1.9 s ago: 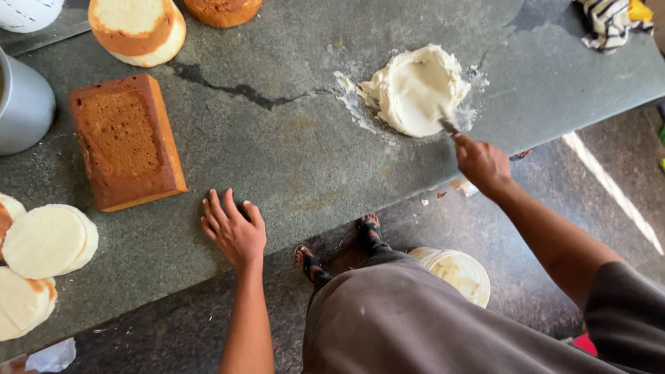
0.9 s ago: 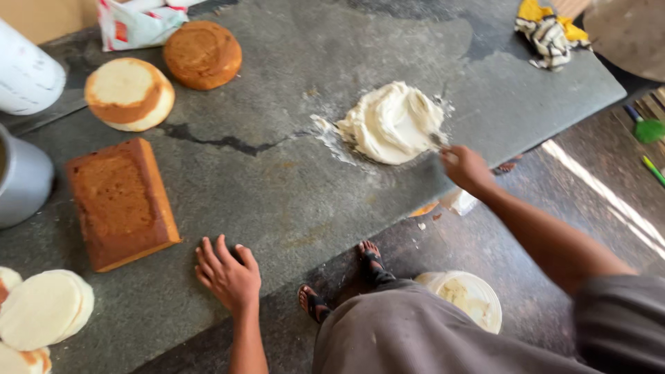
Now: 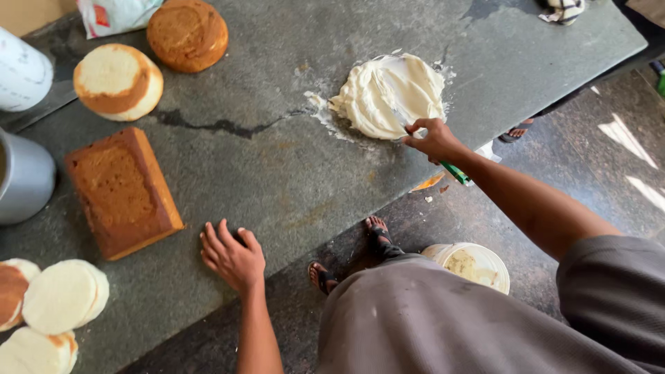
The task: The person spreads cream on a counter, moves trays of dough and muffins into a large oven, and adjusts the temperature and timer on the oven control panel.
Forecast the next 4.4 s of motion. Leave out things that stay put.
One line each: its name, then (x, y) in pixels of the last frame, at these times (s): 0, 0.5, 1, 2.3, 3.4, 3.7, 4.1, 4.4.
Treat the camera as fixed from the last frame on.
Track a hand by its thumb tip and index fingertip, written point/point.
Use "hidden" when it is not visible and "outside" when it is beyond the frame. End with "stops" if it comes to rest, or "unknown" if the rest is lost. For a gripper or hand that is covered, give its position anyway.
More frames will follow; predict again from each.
long spatula with green handle: (421, 135) (430, 152) (428, 162) (420, 125) (408, 162) (450, 123) (412, 175) (382, 138)
right hand: (410, 139)/(410, 134) (435, 152)/(435, 158) (435, 179)/(437, 162) (423, 145)/(428, 125) (423, 173)/(416, 162) (459, 148)/(450, 129) (418, 191)/(418, 175) (397, 151)/(392, 137)

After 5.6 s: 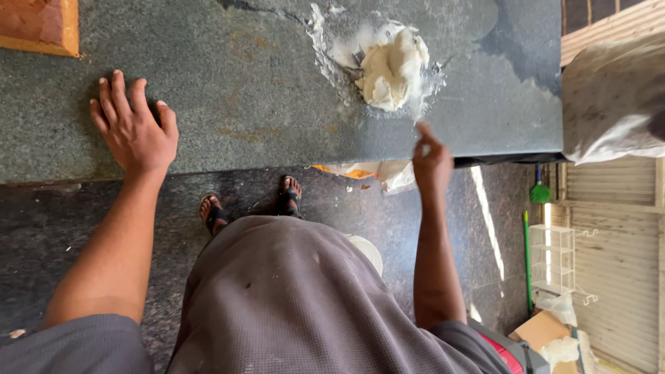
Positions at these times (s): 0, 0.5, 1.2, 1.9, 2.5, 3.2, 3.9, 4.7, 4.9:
long spatula with green handle: (419, 116) (455, 115) (422, 112) (399, 120) (405, 136) (397, 117) (408, 115) (361, 79) (416, 89)
right hand: (423, 141)/(421, 126) (452, 127)/(459, 113) (416, 140)/(422, 118) (399, 130)/(399, 127) (413, 150)/(409, 144) (396, 116)/(395, 113) (412, 136)/(407, 117) (369, 100)/(367, 82) (415, 118)/(418, 98)

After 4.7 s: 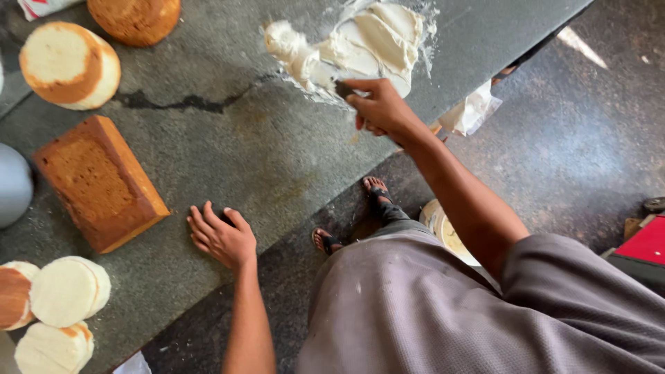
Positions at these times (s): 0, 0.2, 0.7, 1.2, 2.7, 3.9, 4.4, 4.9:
long spatula with green handle: (341, 87) (390, 60) (382, 88) (394, 131) (390, 62) (411, 78) (443, 21) (408, 143)
left hand: (225, 208)/(205, 201) (221, 209)/(203, 203) (223, 212)/(205, 205) (226, 214)/(208, 207) (223, 212)/(204, 205) (232, 212)/(214, 209) (241, 216)/(220, 215) (254, 232)/(235, 229)
right hand: (359, 100)/(349, 84) (412, 84)/(401, 64) (393, 101)/(393, 74) (419, 131)/(406, 119) (412, 81)/(399, 57) (433, 82)/(420, 75) (457, 71)/(454, 42) (342, 191)/(327, 167)

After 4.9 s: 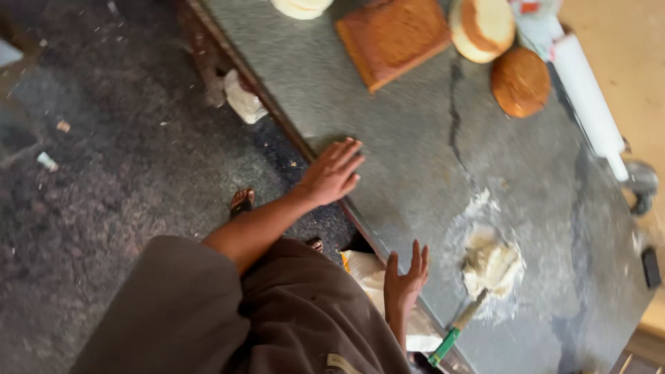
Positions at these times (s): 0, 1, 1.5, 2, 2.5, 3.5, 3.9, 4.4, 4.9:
left hand: (358, 173)/(358, 153) (127, 219)/(118, 214) (176, 259)/(162, 246) (107, 210)/(88, 195) (79, 107)/(65, 94) outside unknown
right hand: (395, 256)/(421, 243) (284, 159)/(282, 156) (222, 220)/(209, 206) (108, 109)/(88, 87) outside outside outside outside outside

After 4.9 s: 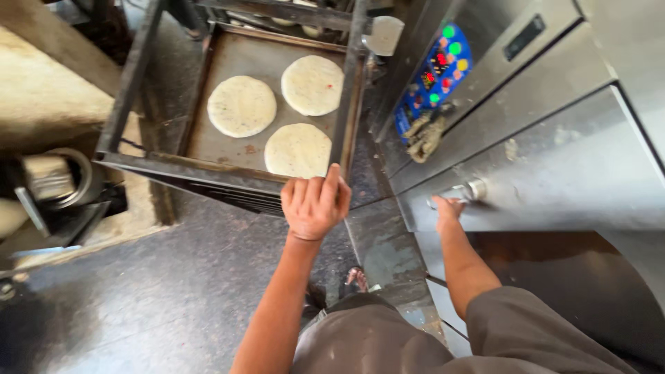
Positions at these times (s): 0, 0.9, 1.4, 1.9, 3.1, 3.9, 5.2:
metal rack with flat dough rounds: (255, 119) (250, 97) (251, 121) (260, 159) stops
steel oven door with window: (540, 244) (535, 261) (457, 314) outside outside stops
left hand: (334, 178)/(333, 166) (337, 186)/(341, 170) (327, 233)/(334, 191) (216, 283)/(230, 254) outside outside/(29, 266) outside
right hand: (429, 197)/(455, 201) (445, 243)/(453, 240) (386, 321)/(403, 316) outside outside outside outside

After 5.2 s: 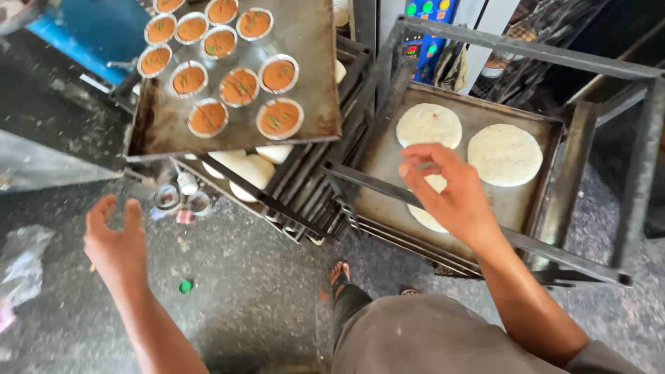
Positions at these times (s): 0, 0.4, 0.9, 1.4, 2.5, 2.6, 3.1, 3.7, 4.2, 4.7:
metal rack with flat dough rounds: (483, 171) (483, 171) (483, 171) (483, 171) (483, 171) (483, 171) (483, 171) (315, 191) (336, 190) (299, 160)
baking tray of muffins: (237, 68) (222, 60) (232, 72) (225, 75) (230, 62) (230, 62) (230, 62) (234, 69) (231, 65) (211, 55)
metal rack with dough balls: (281, 177) (281, 177) (281, 177) (281, 177) (184, 110) (180, 113) (148, 118) (135, 125) (130, 151) (128, 183)
left hand: (135, 205)/(116, 199) (142, 139)/(131, 140) (172, 150)/(173, 146) (145, 125)/(144, 133) (120, 116)/(118, 115) (110, 122)/(111, 117) (64, 148)/(61, 138) (118, 127)/(106, 136) (84, 187)/(66, 194) (42, 226)/(23, 215)
right hand: (404, 172)/(405, 154) (333, 94)/(349, 81) (338, 100)/(349, 101) (341, 102)/(353, 108) (116, 136)/(122, 132) (106, 146)/(113, 145) (203, 179)/(215, 177) (302, 159)/(308, 152) (285, 164)/(301, 159) (224, 143)/(234, 159)

